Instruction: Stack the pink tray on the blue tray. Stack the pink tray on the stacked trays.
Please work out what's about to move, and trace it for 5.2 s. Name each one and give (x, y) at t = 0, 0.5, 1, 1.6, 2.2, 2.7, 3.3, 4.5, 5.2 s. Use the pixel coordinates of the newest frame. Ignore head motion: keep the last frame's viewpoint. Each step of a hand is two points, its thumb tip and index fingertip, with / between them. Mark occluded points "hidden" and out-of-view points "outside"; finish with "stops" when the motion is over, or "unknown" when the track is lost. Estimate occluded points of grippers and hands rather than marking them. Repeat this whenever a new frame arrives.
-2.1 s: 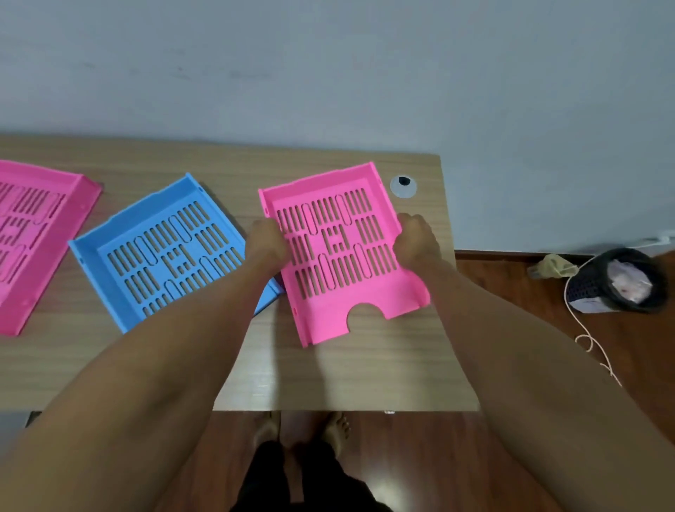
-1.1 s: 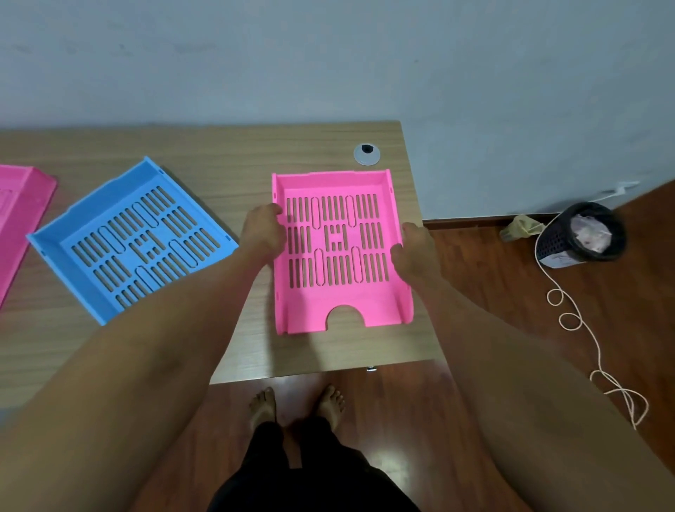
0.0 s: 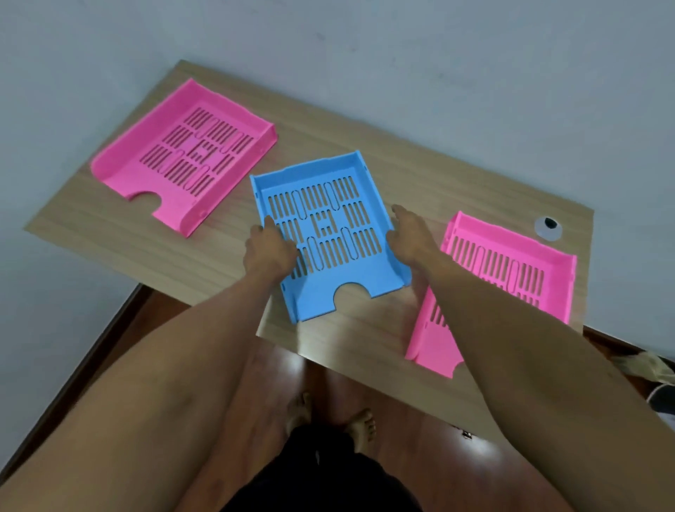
blue plastic tray: (327, 232) (326, 222) (395, 211) (502, 288) (495, 295) (493, 292) (487, 308) stops
pink plastic tray: (190, 155) (190, 155) (190, 155) (190, 155) (190, 155) (190, 155) (190, 155) (223, 164) (226, 178)
left hand: (289, 241)/(271, 228) (276, 235)/(272, 225) (333, 199)/(335, 189) (453, 266)/(454, 258) (458, 273)/(453, 260) (463, 283)/(451, 274) (437, 254)/(414, 228) (105, 162)/(105, 152) (103, 189)/(112, 182)
right hand: (395, 232)/(393, 214) (398, 232)/(386, 221) (478, 250)/(465, 236) (607, 347)/(593, 344) (590, 342)/(593, 351) (578, 339)/(573, 343) (562, 283)/(567, 265) (185, 192)/(204, 177) (220, 200)/(224, 189)

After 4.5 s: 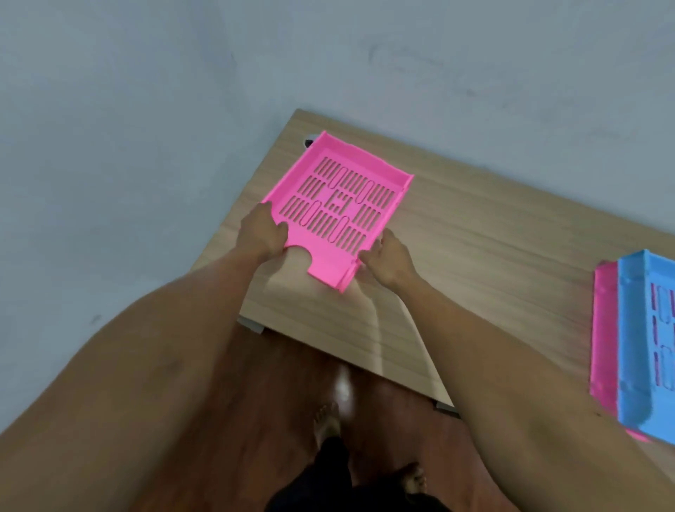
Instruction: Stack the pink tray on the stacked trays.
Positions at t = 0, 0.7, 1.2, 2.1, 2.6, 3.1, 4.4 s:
pink plastic tray: (606, 338) (606, 338) (606, 338) (606, 338) (606, 338) (606, 338) outside
blue plastic tray: (654, 343) (654, 343) (654, 343) (654, 343) (654, 343) (654, 343) (638, 392)
pink plastic tray: (335, 208) (333, 220) (378, 187) (622, 257) (664, 312) (652, 318) (652, 318)
left hand: (280, 224)/(271, 212) (265, 248)/(267, 239) (310, 215)/(315, 208) (640, 331)/(631, 318) outside outside outside/(672, 364)
right hand: (362, 253)/(372, 235) (380, 256)/(379, 244) (439, 226)/(442, 216) outside outside outside outside

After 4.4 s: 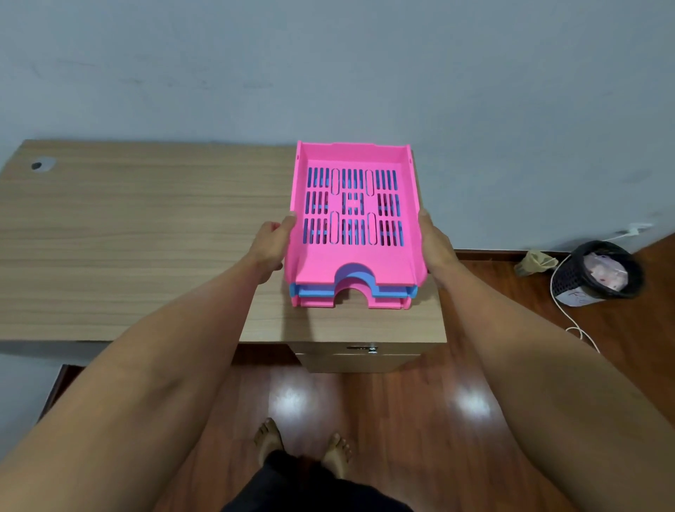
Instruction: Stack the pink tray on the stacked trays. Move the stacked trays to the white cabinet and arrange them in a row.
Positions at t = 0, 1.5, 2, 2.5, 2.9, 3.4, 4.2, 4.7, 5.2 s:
pink plastic tray: (353, 289) (277, 259) (97, 355) outside outside hidden hidden hidden hidden
blue plastic tray: (354, 273) (262, 244) (7, 381) outside hidden hidden hidden hidden hidden
pink plastic tray: (353, 213) (229, 167) outside hidden hidden hidden hidden hidden hidden
left hand: (292, 212)/(294, 234) (143, 182)/(187, 191) unknown
right hand: (421, 207)/(396, 232) (300, 153)/(302, 175) outside/(20, 270) unknown

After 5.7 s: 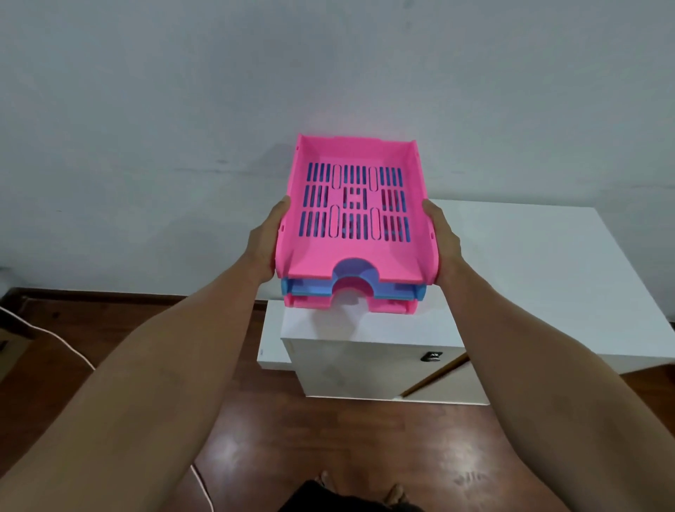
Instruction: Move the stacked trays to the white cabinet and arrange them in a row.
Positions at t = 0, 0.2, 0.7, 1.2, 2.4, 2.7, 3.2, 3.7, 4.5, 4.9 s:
blue plastic tray: (353, 269) (354, 260) (353, 260) (364, 221) stops
pink plastic tray: (355, 206) (356, 199) (355, 199) (356, 197) (472, 203) (518, 238) (511, 278) (485, 285) (465, 244) (485, 239)
left hand: (294, 201)/(308, 216) (296, 194)/(309, 209) (293, 194)/(308, 208) (292, 188)/(289, 197) (422, 228)/(412, 212) (487, 275)/(464, 263) (485, 310)/(456, 299) (455, 315)/(433, 306) (430, 303)/(416, 305) (446, 300)/(439, 315)
right hand: (417, 206)/(407, 220) (417, 197)/(409, 213) (418, 196)/(409, 211) (418, 196)/(435, 193) (585, 229)/(597, 236) (640, 263)/(642, 270) (617, 303)/(610, 300) (576, 312)/(568, 308) (540, 269)/(529, 264) (559, 260)/(552, 255)

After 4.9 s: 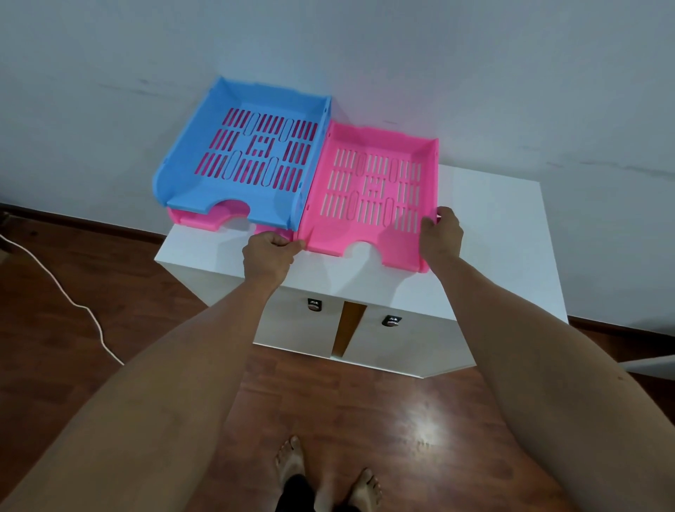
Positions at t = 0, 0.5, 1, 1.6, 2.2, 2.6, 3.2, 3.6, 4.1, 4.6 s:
blue plastic tray: (253, 154) (253, 154) (253, 154) (245, 155) (282, 126) (392, 146) (507, 208) (505, 234) (486, 229) (479, 217)
left hand: (303, 239)/(291, 250) (261, 223)/(260, 227) (190, 167)/(177, 151) (169, 171)/(179, 174) (194, 141)/(202, 146) (310, 169)/(319, 172) (434, 233)/(436, 225) (443, 255)/(441, 240) (434, 249)/(412, 227) (430, 238)/(410, 222)
right hand: (431, 221)/(432, 217) (383, 213)/(385, 200) (300, 182)/(312, 169) (293, 191)/(294, 187) (341, 171)/(343, 160) (470, 197)/(466, 190) (605, 267)/(590, 255) (592, 288)/(582, 279) (562, 280)/(548, 269) (551, 262)/(539, 252)

